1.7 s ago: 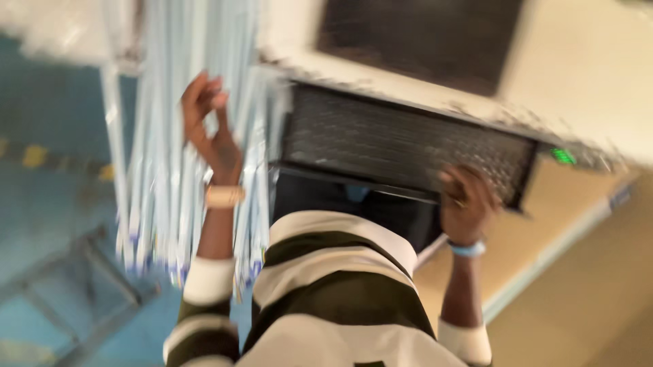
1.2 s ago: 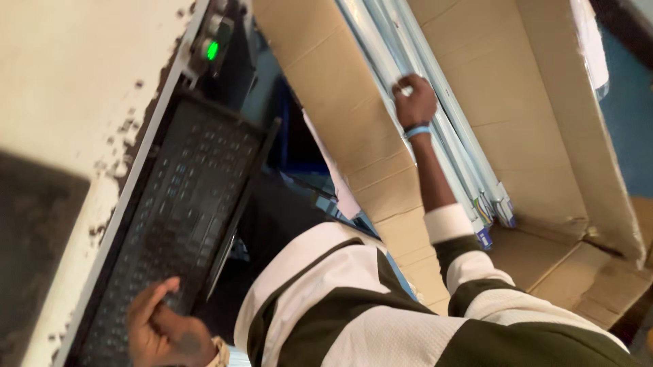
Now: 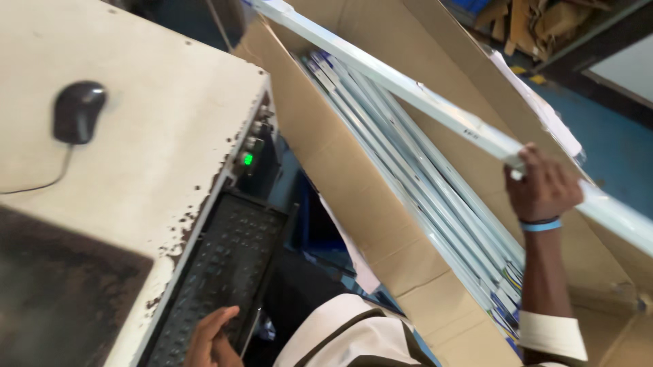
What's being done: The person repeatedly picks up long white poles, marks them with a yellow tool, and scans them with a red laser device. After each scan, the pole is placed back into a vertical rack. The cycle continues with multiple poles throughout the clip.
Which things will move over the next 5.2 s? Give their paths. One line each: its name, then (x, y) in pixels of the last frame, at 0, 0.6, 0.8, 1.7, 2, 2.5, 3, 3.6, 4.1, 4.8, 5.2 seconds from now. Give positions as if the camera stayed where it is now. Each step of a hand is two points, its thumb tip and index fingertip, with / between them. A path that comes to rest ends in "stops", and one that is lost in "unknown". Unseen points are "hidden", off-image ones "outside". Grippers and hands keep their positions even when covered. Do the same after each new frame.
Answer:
long white tube light in plastic sleeve: (480, 133) (274, 234) (196, 262) (135, 273) (124, 280) (127, 277) (130, 277) (132, 274) (134, 274) (134, 272) (128, 277)
yellow utility knife: hidden hidden hidden (201, 250) (172, 255) (160, 264) (163, 267) (186, 226) (173, 230) (181, 230) hidden
left hand: (217, 329)/(226, 315) (265, 271)/(253, 244) (214, 278)/(187, 259) (150, 277)/(121, 277) (131, 273)/(121, 269) (138, 275)/(129, 266) (139, 278)/(130, 266) (138, 277)/(134, 265) (137, 282)/(132, 268) (136, 279)/(135, 270) (135, 272)/(130, 264)
right hand: (510, 159)/(519, 156) (327, 196)/(314, 174) (242, 196)/(230, 188) (180, 256)/(175, 253) (149, 259)/(153, 256) (135, 268)/(138, 264) (142, 272)/(143, 266) (159, 228)/(155, 225) (149, 232)/(152, 230) (161, 235)/(165, 232) (144, 248)/(139, 250)

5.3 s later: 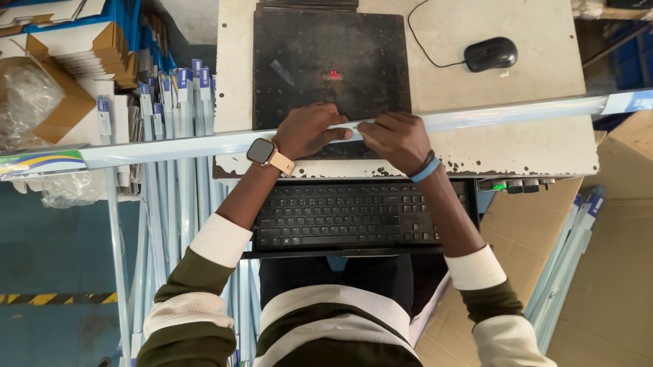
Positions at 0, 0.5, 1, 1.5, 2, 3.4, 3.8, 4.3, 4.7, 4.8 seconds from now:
yellow utility knife: hidden hidden hidden hidden hidden (426, 128) (426, 127) (428, 127) (445, 104) (456, 98)
left hand: (352, 136)/(345, 126) (351, 136)/(344, 125) (350, 136)/(343, 126) (352, 137)/(345, 126) (353, 137)/(345, 126) (368, 137)/(369, 126) (369, 129)/(360, 128) (354, 123)/(357, 124) (346, 129)/(334, 106) (337, 138)/(334, 112)
right hand: (366, 134)/(365, 129) (367, 130)/(368, 125) (400, 124)/(401, 122) (368, 140)/(367, 134) (376, 142)/(375, 134) (410, 113)/(412, 115) (409, 113)/(410, 114) (411, 110)/(412, 113) (429, 96)/(426, 93) (439, 89)/(435, 86)

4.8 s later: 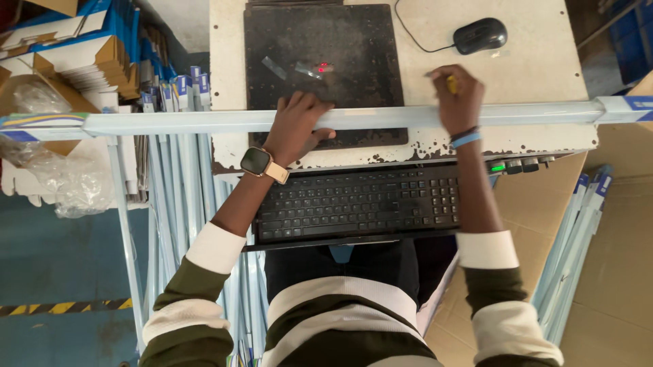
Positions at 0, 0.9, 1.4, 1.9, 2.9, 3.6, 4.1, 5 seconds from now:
long white tube light in plastic sleeve: (342, 118) (336, 76) (324, 68) (322, 71) stops
left hand: (335, 131)/(330, 105) (312, 99)/(317, 68) (327, 87)/(319, 59) (330, 88)/(319, 64) stops
right hand: (434, 75)/(430, 74) (364, 84)/(364, 61) (348, 83)/(356, 47) (350, 85)/(356, 60) (406, 234)/(409, 222) (406, 231)/(407, 217) stops

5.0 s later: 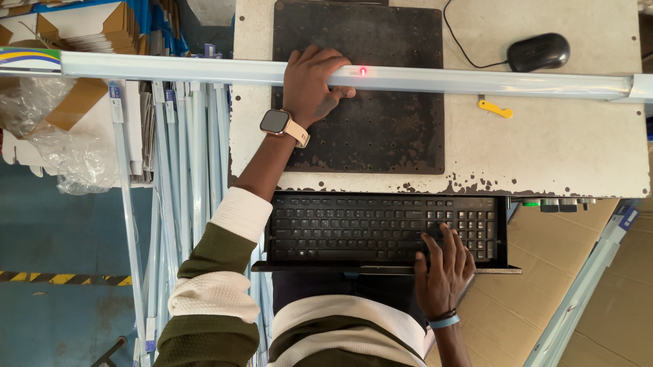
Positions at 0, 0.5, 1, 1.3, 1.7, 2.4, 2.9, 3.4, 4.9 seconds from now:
long white tube light in plastic sleeve: (350, 77) (350, 77) (350, 76) (348, 76) (348, 76) (340, 130) (20, 258) (204, 238) hidden
yellow utility knife: (495, 108) (495, 108) (495, 108) (495, 108) (495, 108) (495, 108) (494, 85) hidden hidden
left hand: (355, 95)/(348, 69) (358, 95)/(348, 68) (355, 94)/(348, 69) (356, 95)/(348, 70) (358, 94)/(348, 70) (376, 128)/(384, 112) (32, 231)/(11, 243) (215, 221)/(172, 227) (364, 218)/(337, 190)
right hand: (420, 252)/(426, 234) (421, 251)/(426, 234) (421, 252)/(427, 234) (422, 252)/(427, 234) (422, 252)/(428, 234) (427, 244)/(442, 227) (490, 102)/(491, 82) (499, 110)/(487, 101) (449, 344)/(459, 352)

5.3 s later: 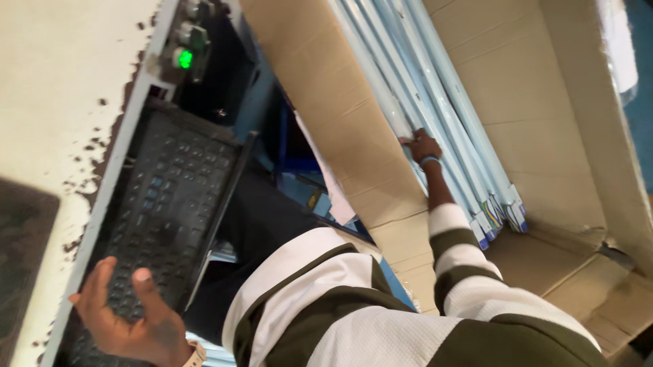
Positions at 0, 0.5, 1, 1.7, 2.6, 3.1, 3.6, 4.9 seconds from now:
long white tube light in plastic sleeve: (405, 133) (492, 107) (537, 69) (177, 159) outside (25, 209) outside outside
yellow utility knife: hidden hidden (552, 139) outside hidden hidden outside outside
left hand: (139, 274)/(113, 268) (150, 264)/(133, 258) (157, 267)/(152, 258) (147, 207)/(114, 181) (188, 199)/(3, 175) (92, 251)/(66, 262) (18, 201)/outside (3, 179)/outside
right hand: (395, 133)/(414, 131) (468, 116)/(500, 99) (505, 85)/(553, 64) (246, 192)/(237, 137) outside (16, 156)/outside (6, 142)/outside (2, 148)/outside

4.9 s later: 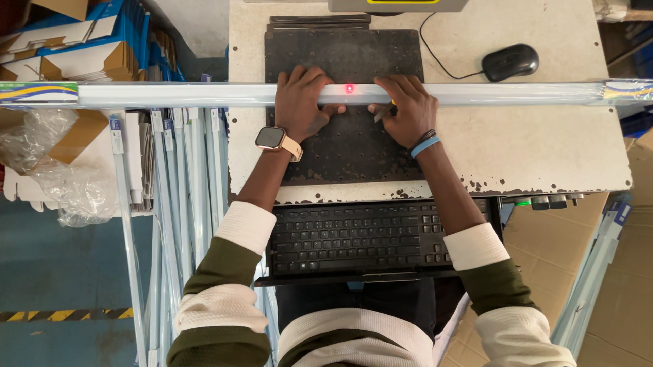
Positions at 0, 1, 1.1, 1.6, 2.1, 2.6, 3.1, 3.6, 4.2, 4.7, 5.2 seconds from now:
yellow utility knife: (390, 106) hidden hidden hidden (480, 206) (466, 151) (460, 153) (460, 153) (461, 153) (460, 153) (456, 146)
right hand: (370, 108)/(378, 81) (417, 265)/(418, 246) (418, 261)/(418, 243) (448, 234)/(449, 216) (461, 206)/(481, 185) (459, 140)/(466, 135) (448, 147)/(457, 140) (449, 148)/(459, 139) (449, 148)/(458, 140) (447, 148)/(453, 143) (445, 143)/(450, 138)

